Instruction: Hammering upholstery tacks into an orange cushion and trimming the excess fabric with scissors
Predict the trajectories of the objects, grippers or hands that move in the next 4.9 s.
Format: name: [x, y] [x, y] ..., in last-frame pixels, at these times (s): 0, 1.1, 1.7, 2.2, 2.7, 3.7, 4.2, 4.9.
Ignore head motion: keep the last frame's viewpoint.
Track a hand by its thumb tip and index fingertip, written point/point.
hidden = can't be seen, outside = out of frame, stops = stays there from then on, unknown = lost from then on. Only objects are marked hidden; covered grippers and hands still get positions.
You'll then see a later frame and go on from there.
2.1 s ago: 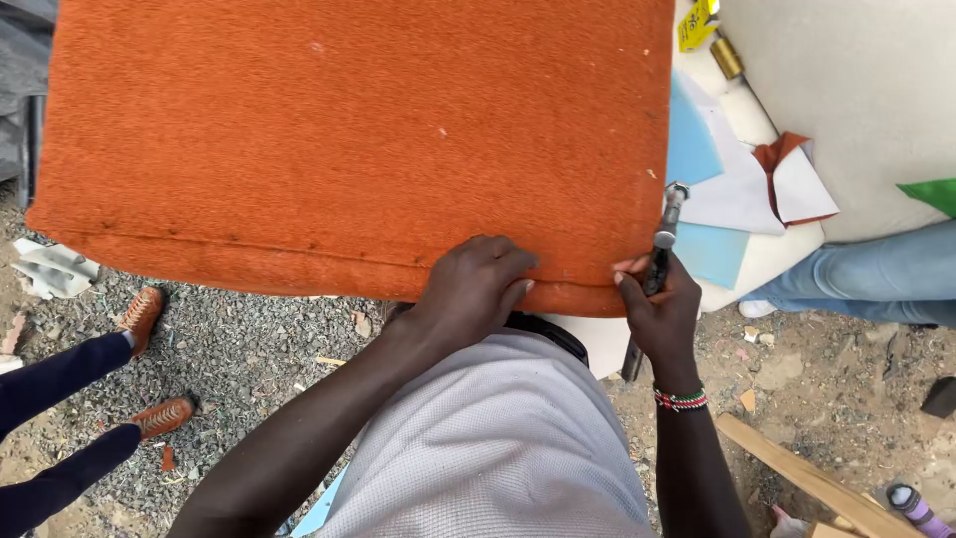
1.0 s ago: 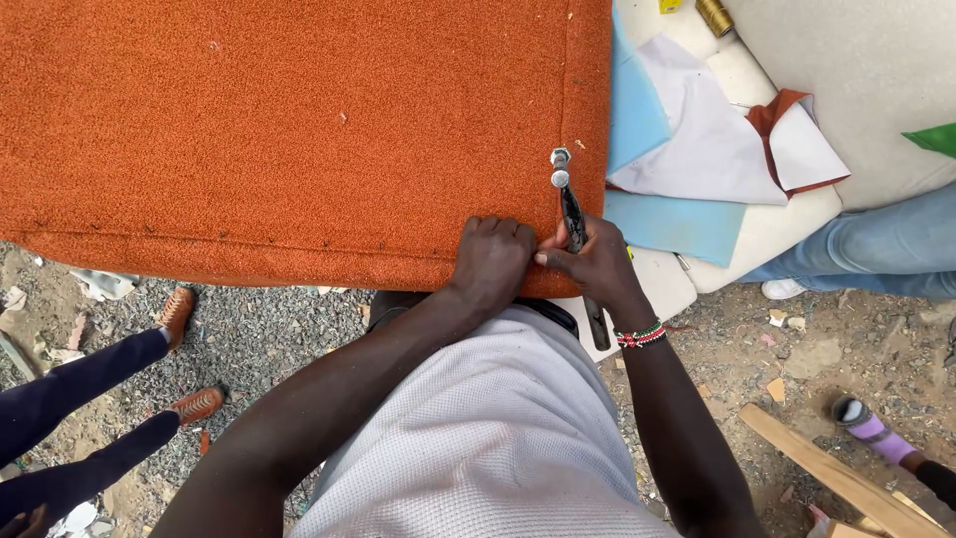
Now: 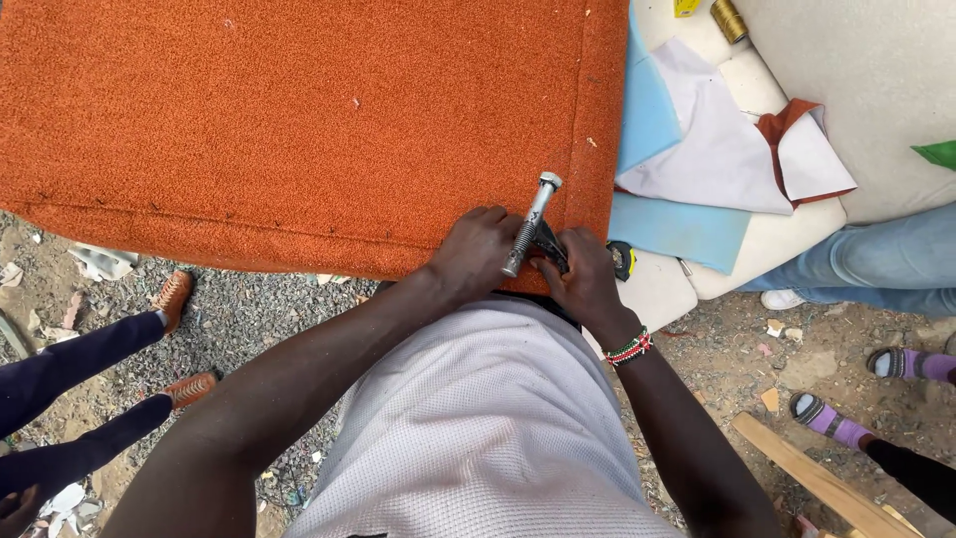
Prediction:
metal hammer with bolt head: [544, 239] [554, 267] [618, 262] [552, 235] [586, 243] [576, 280] [601, 266] [587, 294]
left hand: [527, 245]/[516, 246] [523, 257]/[525, 261] [538, 252]/[532, 261] [538, 239]/[531, 250] [541, 257]/[532, 264] [530, 263]/[514, 270] [526, 257]/[512, 265] [517, 251]/[508, 259]
right hand: [535, 255]/[551, 248] [546, 261]/[555, 265] [572, 261]/[586, 280] [555, 259]/[565, 250] [566, 257]/[584, 258] [584, 314]/[599, 282] [605, 300]/[617, 256] [586, 319]/[601, 279]

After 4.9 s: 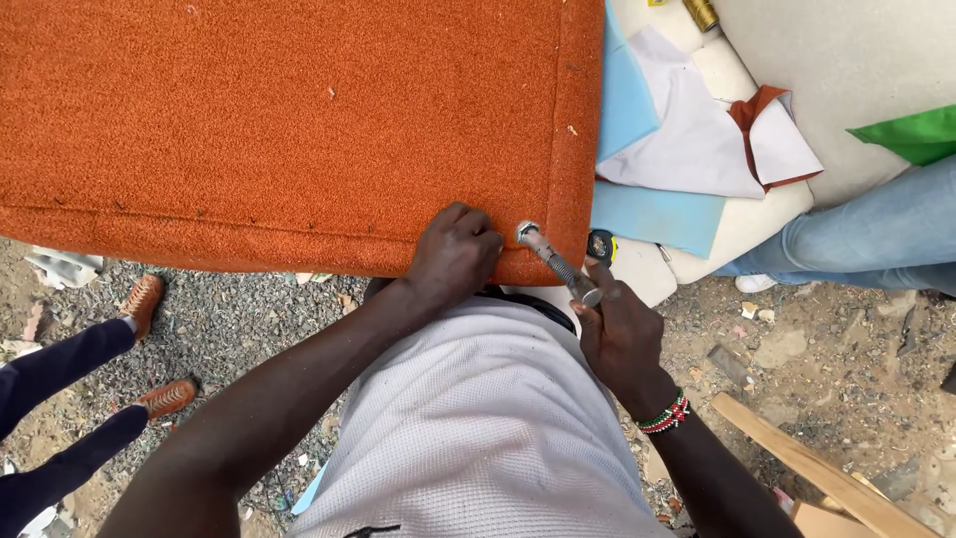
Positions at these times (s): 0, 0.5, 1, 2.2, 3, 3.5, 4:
metal hammer with bolt head: [574, 279] [585, 260] [592, 265] [592, 267] [572, 271] [578, 266] [560, 267]
left hand: [501, 240]/[492, 248] [525, 239]/[518, 240] [524, 232]/[520, 237] [519, 242]/[511, 249] [505, 241]/[498, 247] [492, 239]/[487, 248] [490, 243]/[485, 251]
right hand: [573, 304]/[587, 264] [579, 284]/[591, 256] [586, 287]/[596, 258] [592, 294]/[595, 267] [573, 300]/[582, 261] [575, 293]/[587, 262] [568, 294]/[579, 270]

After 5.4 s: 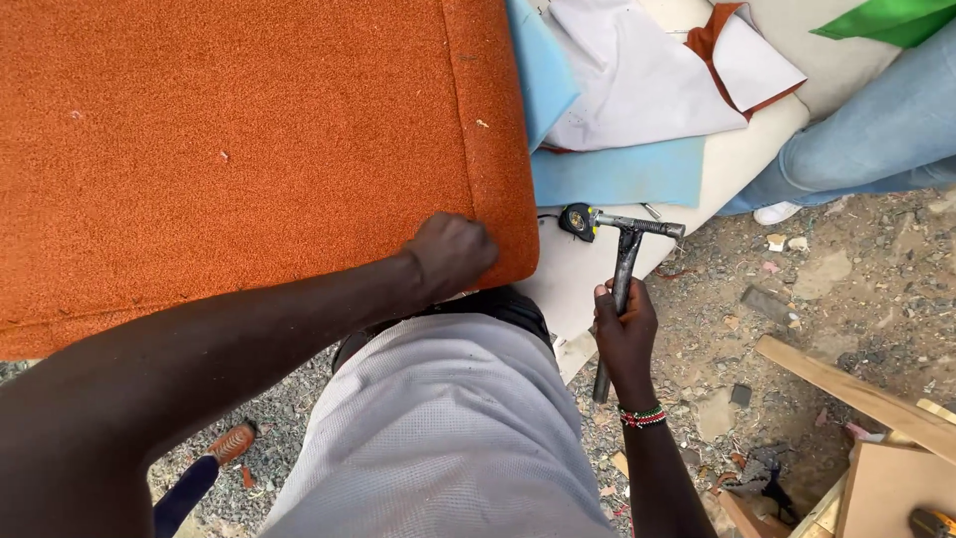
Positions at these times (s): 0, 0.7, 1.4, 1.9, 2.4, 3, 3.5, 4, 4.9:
metal hammer with bolt head: [623, 276] [490, 216] [496, 236] [487, 231] [524, 231] [498, 223] [425, 226] [420, 205] [423, 245]
left hand: [474, 252]/[470, 258] [464, 242]/[463, 247] [469, 252]/[478, 240] [466, 248]/[468, 240] [476, 251]/[476, 233] [409, 269]/[406, 245] [404, 250]/[402, 253] [406, 246]/[402, 262] [389, 267]/[393, 269]
right hand: [601, 287]/[605, 290] [489, 235]/[495, 222] [489, 248]/[497, 232] [489, 239]/[494, 227] [487, 251]/[511, 251] [473, 233]/[480, 244] [421, 239]/[421, 230] [415, 259]/[420, 217] [424, 256]/[425, 240]

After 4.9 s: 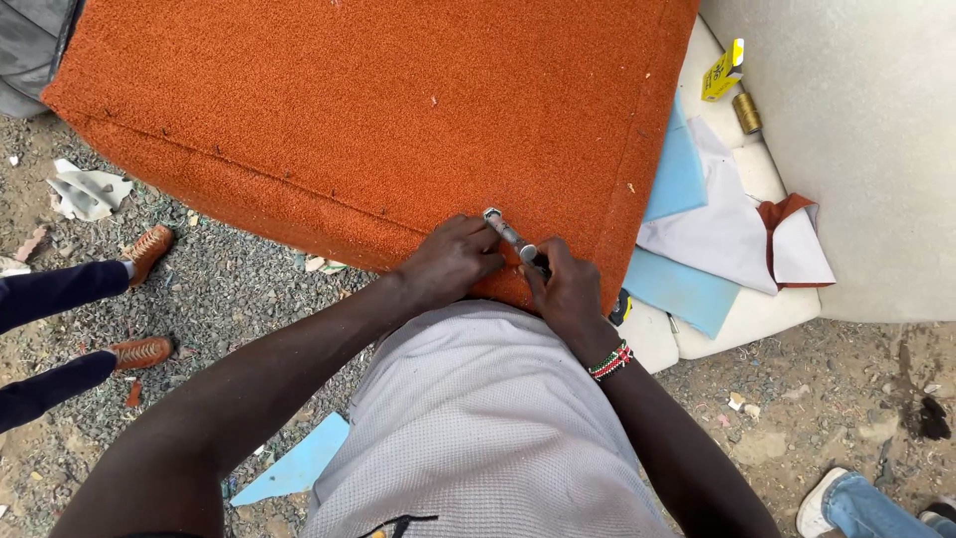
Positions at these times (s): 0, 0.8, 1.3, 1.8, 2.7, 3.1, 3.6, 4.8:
metal hammer with bolt head: [530, 257] [524, 258] [568, 283] [564, 274] [523, 213] [488, 214] [509, 198] [533, 255]
left hand: [501, 260]/[499, 263] [494, 256]/[489, 262] [497, 257]/[487, 264] [493, 253]/[490, 263] [487, 245]/[474, 243] [482, 227]/[477, 233] [489, 237]/[478, 243] [450, 228]/[457, 238]
right hand: [523, 266]/[537, 253] [529, 263]/[536, 255] [572, 302]/[576, 267] [574, 300]/[575, 264] [504, 247]/[516, 231] [489, 251]/[498, 235] [486, 248]/[512, 227] [551, 283]/[544, 251]

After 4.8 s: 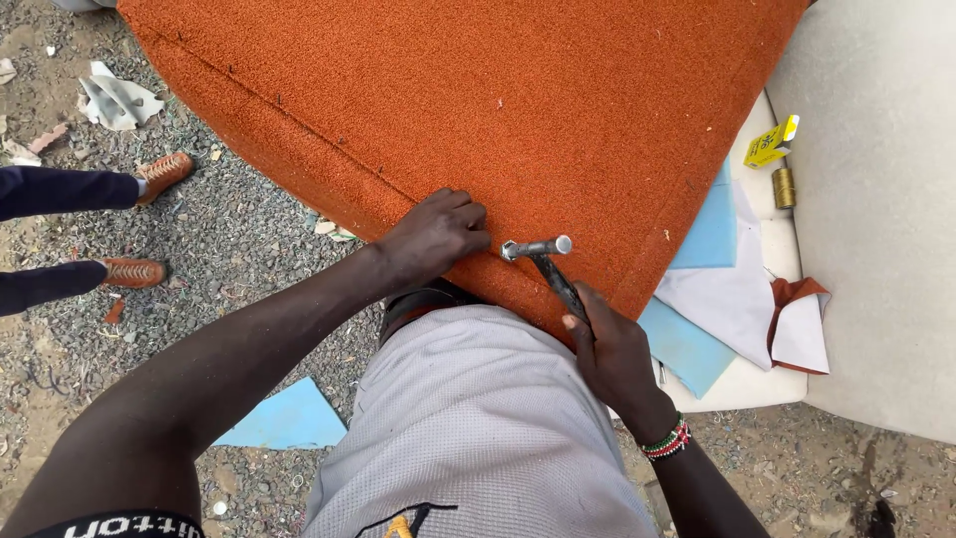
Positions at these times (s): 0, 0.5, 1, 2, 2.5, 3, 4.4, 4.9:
metal hammer with bolt head: [557, 279] [554, 286] [554, 291] [478, 178] [476, 175] [462, 198] [519, 265] [536, 228]
left hand: [481, 232]/[485, 243] [482, 232]/[487, 243] [479, 235]/[475, 243] [482, 216]/[463, 223] [466, 196]/[456, 213] [448, 208]/[448, 216] [447, 212]/[448, 226] [445, 219]/[445, 210]
right hand: [569, 311]/[569, 278] [563, 314]/[566, 277] [558, 317]/[564, 281] [485, 223]/[495, 211] [485, 226]/[494, 205] [484, 231]/[486, 209] [531, 289]/[543, 277] [516, 274]/[530, 268]

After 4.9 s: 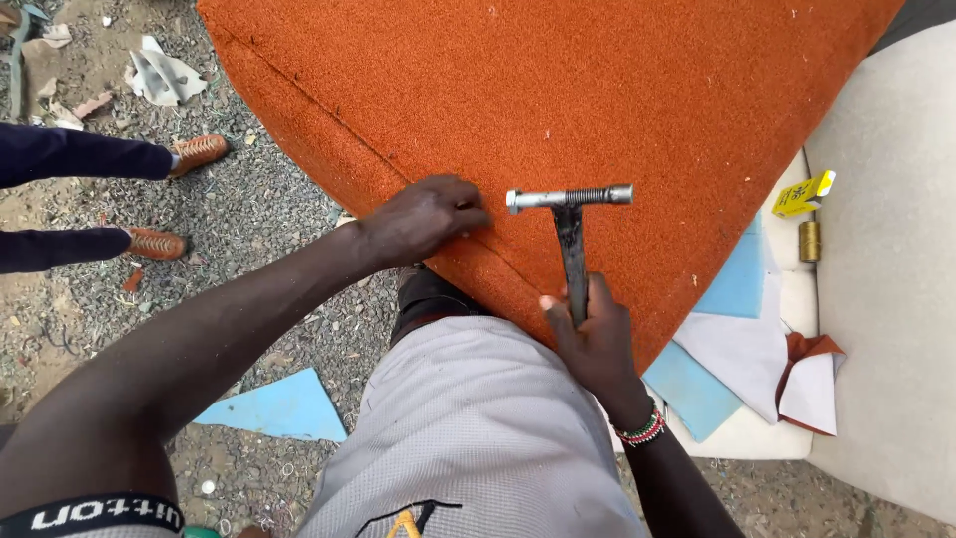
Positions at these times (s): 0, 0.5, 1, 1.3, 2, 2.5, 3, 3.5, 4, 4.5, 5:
metal hammer with bolt head: [574, 257] [458, 165] [498, 157] [507, 160] [456, 166] [510, 184] [527, 244] [524, 241] [538, 200] [405, 126] [454, 113]
left hand: [483, 236]/[484, 228] [459, 215]/[457, 212] [479, 208]/[471, 205] [479, 212]/[475, 205] [462, 191]/[465, 202] [459, 192]/[467, 207] [459, 193]/[462, 211] [460, 195]/[457, 212] [417, 187]/[428, 173] [433, 178]/[427, 167] [451, 184]/[437, 169]
right hand: [549, 300]/[563, 295] [471, 219]/[482, 199] [489, 211]/[499, 196] [476, 220]/[501, 206] [484, 219]/[486, 204] [501, 222]/[519, 215] [531, 272]/[548, 255] [536, 273]/[558, 270] [507, 247]/[534, 247] [433, 185]/[438, 162] [435, 190]/[454, 164]

